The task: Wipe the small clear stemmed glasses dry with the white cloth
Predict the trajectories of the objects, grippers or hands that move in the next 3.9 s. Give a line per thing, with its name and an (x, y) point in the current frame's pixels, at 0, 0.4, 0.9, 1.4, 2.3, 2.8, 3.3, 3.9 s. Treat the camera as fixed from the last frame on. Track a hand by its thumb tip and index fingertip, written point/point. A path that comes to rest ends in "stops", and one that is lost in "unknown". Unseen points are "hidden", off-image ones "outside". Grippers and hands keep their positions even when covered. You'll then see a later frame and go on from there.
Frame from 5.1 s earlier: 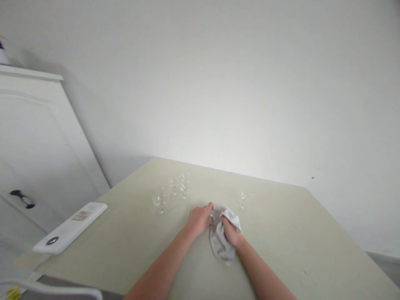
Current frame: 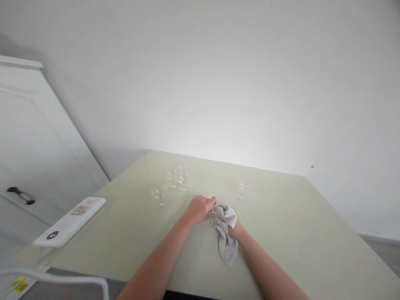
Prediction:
left hand: (212, 208)/(212, 206) (211, 213)/(212, 208) (211, 215)/(212, 208) stops

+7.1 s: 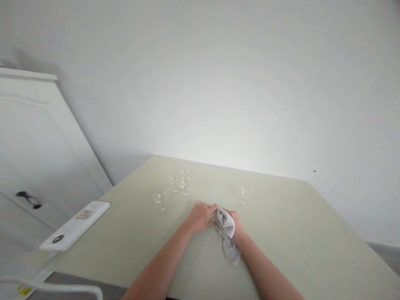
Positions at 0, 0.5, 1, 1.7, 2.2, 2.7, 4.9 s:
white cloth: (227, 233) (227, 233) (227, 233) (227, 233) (228, 228) (226, 249) (227, 245)
small clear stemmed glass: (214, 218) (214, 218) (214, 217) (214, 220) (215, 211) (221, 206) (247, 204)
left hand: (214, 220)/(215, 213) (214, 219)/(217, 212) (214, 218)/(216, 212) (213, 223)/(216, 215) (217, 212)/(214, 205) (226, 213)/(223, 203) (203, 204)/(202, 193)
right hand: (219, 221)/(219, 223) (217, 221)/(218, 222) (218, 221)/(218, 220) (218, 222)/(219, 219) (223, 218)/(225, 211) (212, 251)/(212, 247) (226, 213)/(222, 223)

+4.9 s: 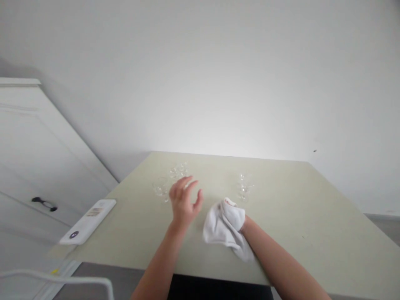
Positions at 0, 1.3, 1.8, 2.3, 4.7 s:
white cloth: (225, 226) (221, 214) (222, 215) (225, 214) (225, 208)
small clear stemmed glass: (162, 191) (211, 198) (214, 197) stops
left hand: (199, 191)/(196, 181) (211, 193)/(213, 191) (213, 195)/(215, 194) (214, 194)/(215, 194) (211, 197)/(212, 194)
right hand: (223, 198)/(220, 207) (216, 197)/(215, 196) (218, 196)/(216, 193) (218, 196)/(216, 195) (220, 201)/(219, 201)

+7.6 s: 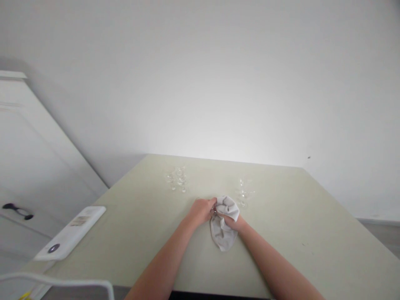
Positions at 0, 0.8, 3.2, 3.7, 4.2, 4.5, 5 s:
white cloth: (224, 222) (224, 221) (229, 224) (229, 228) (228, 224) (227, 214) (221, 229)
left hand: (211, 210)/(214, 205) (211, 209)/(214, 205) (214, 202)/(216, 200) (215, 204)/(218, 201) (213, 209)/(215, 203) (214, 210)/(215, 202) (213, 202)/(210, 199)

